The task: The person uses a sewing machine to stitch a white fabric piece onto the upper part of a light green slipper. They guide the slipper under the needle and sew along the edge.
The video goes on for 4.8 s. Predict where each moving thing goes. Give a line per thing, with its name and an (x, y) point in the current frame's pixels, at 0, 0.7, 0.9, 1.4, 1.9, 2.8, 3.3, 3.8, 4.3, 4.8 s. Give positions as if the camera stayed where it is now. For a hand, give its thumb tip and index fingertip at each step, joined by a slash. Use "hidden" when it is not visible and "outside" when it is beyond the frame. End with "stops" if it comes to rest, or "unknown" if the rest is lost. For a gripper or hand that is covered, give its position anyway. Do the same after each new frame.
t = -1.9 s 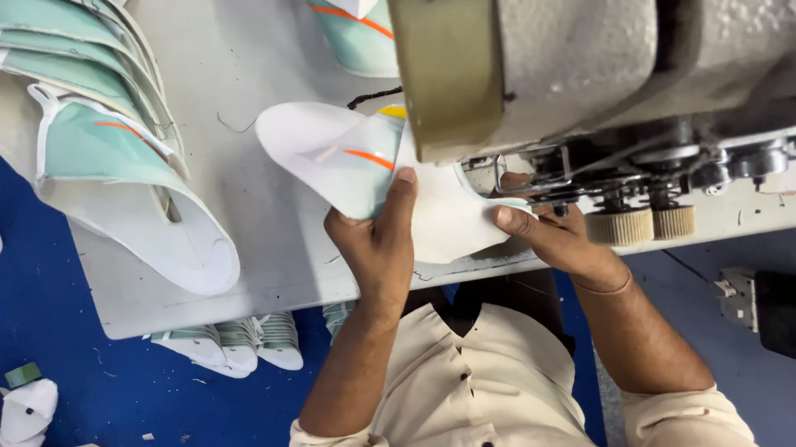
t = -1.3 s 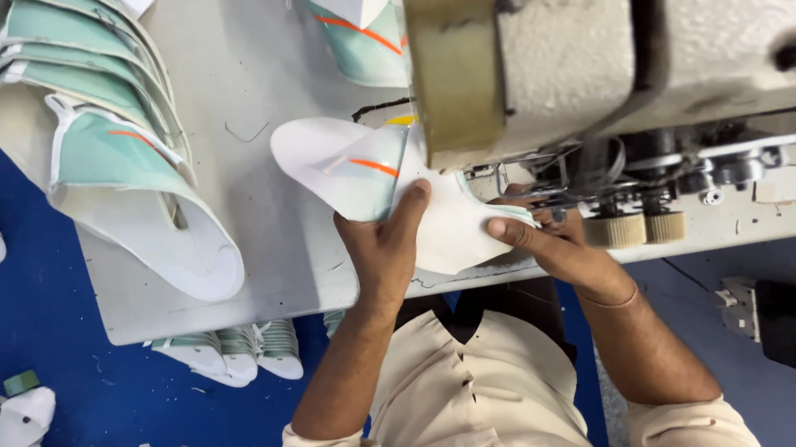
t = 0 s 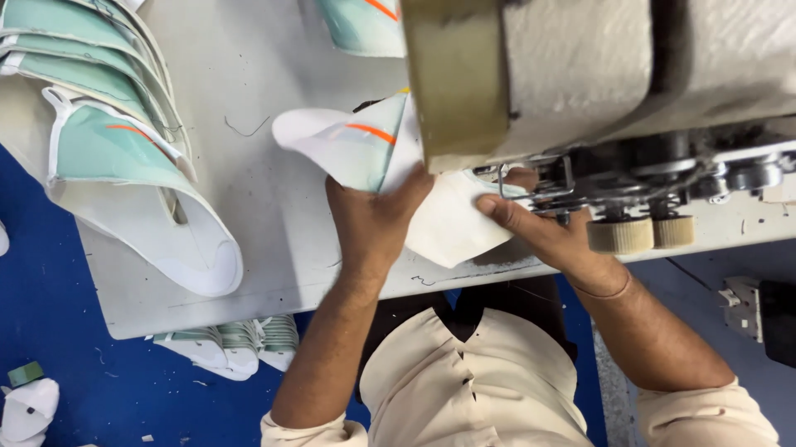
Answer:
light green slipper upper with white fabric lining: (396, 171) (405, 159) (403, 158) (390, 139) (399, 138) (395, 125) (389, 120) (387, 125) (381, 132) (366, 125)
left hand: (426, 168)/(403, 135) (425, 166)/(398, 132) (422, 163)/(398, 130) (419, 122)/(396, 90) (437, 187)/(418, 130) (435, 144)/(432, 88) (439, 187)/(410, 92) (430, 180)/(420, 84) (427, 172)/(425, 103) (432, 162)/(411, 93)
right hand: (483, 209)/(485, 196) (482, 198)/(474, 193) (484, 192)/(480, 194) (461, 194)/(464, 191) (491, 203)/(486, 195) (466, 199)/(463, 210) (476, 184)/(461, 193) (504, 196)/(479, 176) (500, 209)/(472, 177) (498, 204)/(473, 168)

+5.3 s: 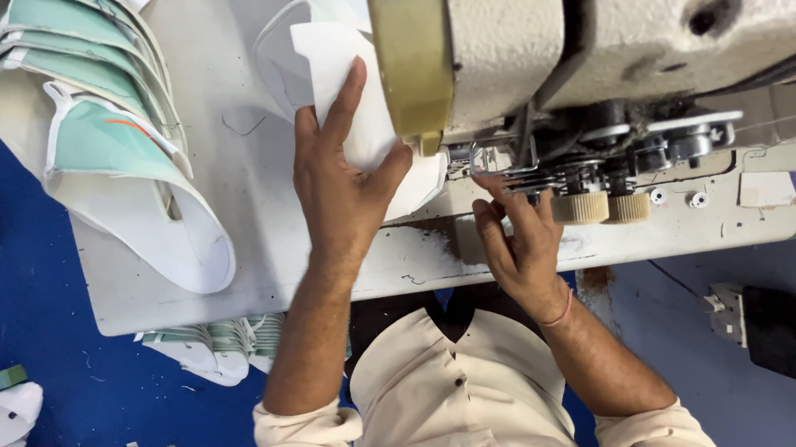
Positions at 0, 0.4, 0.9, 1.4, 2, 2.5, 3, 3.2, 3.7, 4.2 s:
light green slipper upper with white fabric lining: (354, 112) (357, 132) (354, 135) (356, 145) (359, 139) (361, 146) (361, 168) (362, 177) (371, 178) (406, 189)
left hand: (408, 148)/(359, 66) (428, 177)/(351, 88) (420, 163)/(350, 83) (422, 177)/(383, 97) (426, 164)/(381, 89) (430, 160)/(367, 87) (435, 185)/(394, 128) (434, 190)/(391, 141) (441, 184)/(396, 129) (431, 193)/(398, 146)
right hand: (481, 207)/(479, 179) (427, 228)/(419, 206) (419, 222)/(414, 193) (417, 237)/(441, 195) (457, 201)/(454, 165) (469, 193)/(466, 158) (467, 229)/(446, 182) (467, 222)/(427, 185) (481, 170)/(408, 156) (488, 201)/(492, 172)

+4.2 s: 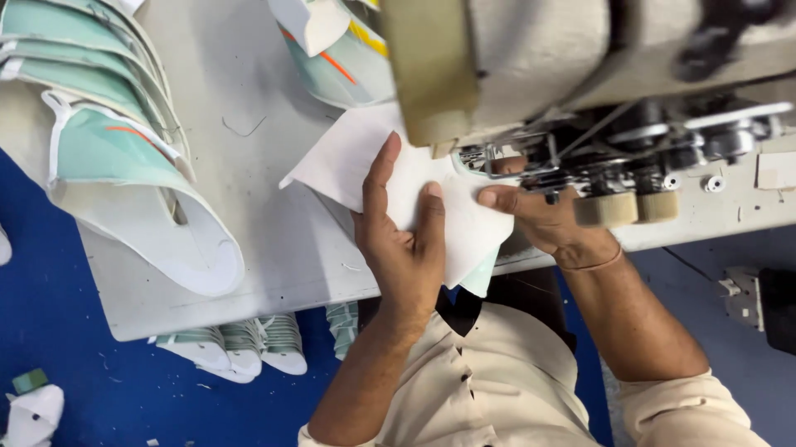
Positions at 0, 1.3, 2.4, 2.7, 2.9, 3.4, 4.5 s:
light green slipper upper with white fabric lining: (404, 186) (402, 165) (406, 179) (398, 168) (397, 136) (392, 133) (391, 109)
left hand: (430, 190)/(393, 142) (444, 185)/(398, 125) (422, 138)/(422, 81) (412, 108)/(428, 80) (414, 119)/(388, 36) (417, 160)/(402, 90) (421, 150)/(350, 47)
right hand: (490, 195)/(493, 165) (480, 186)/(473, 160) (471, 191)/(457, 185) (455, 186)/(436, 181) (459, 188)/(438, 180) (446, 201)/(433, 205) (464, 183)/(445, 201)

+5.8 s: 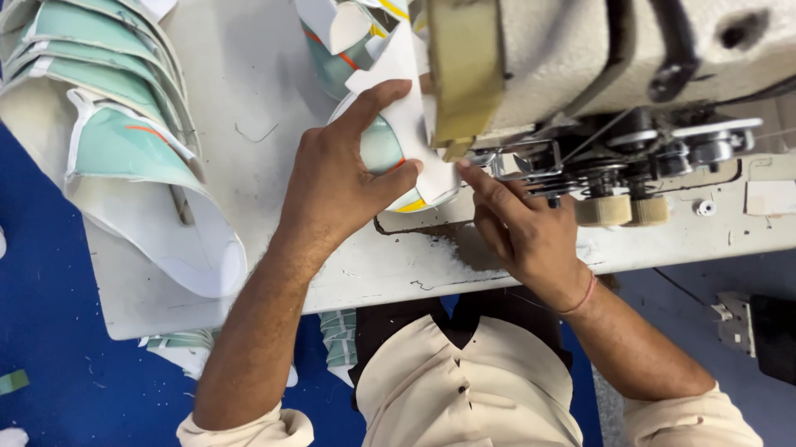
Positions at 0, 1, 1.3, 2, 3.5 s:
light green slipper upper with white fabric lining: (396, 130) (399, 121) (398, 117) (374, 138) (387, 183)
left hand: (419, 167)/(404, 84) (416, 147)/(409, 65) (410, 143)/(402, 62) (399, 147)/(354, 78) (412, 185)/(402, 145)
right hand: (483, 208)/(464, 163) (477, 217)/(457, 172) (478, 210)/(459, 165) (489, 208)/(473, 164) (444, 237)/(436, 242)

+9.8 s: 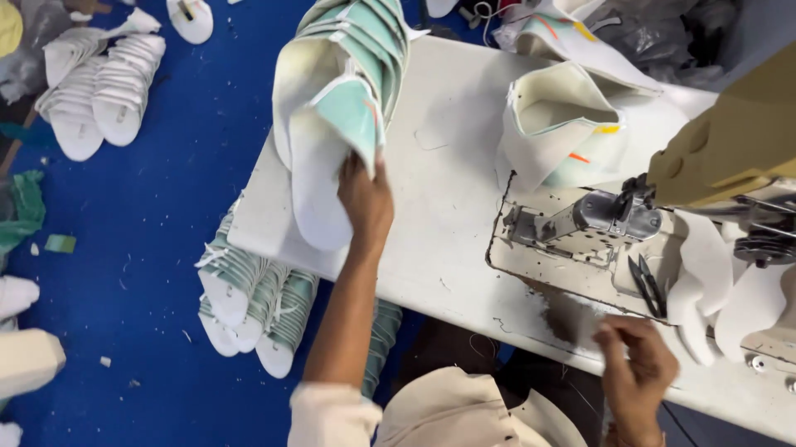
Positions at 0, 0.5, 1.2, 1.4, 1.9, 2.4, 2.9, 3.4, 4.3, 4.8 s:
light green slipper upper with white fabric lining: (333, 155) (527, 294) (529, 314) (522, 317) (510, 298) (529, 291) (550, 301) (524, 299) (476, 285) (497, 276)
left hand: (389, 162)/(362, 145) (435, 307)/(469, 283) (447, 356)/(458, 325) (448, 354)/(459, 318) (389, 317)/(465, 290) (448, 356)/(471, 301) (451, 329)/(493, 287) (494, 375)/(510, 341) (508, 387)/(513, 360) (513, 375)/(522, 358)
right hand: (611, 326)/(613, 322) (573, 335)/(604, 304) (603, 253)/(599, 258) (606, 238)/(581, 228) (526, 369)/(513, 339) (599, 335)/(571, 257) (561, 249)/(561, 243) (568, 314)/(563, 286) (573, 382)/(565, 337) (582, 369)/(587, 317)

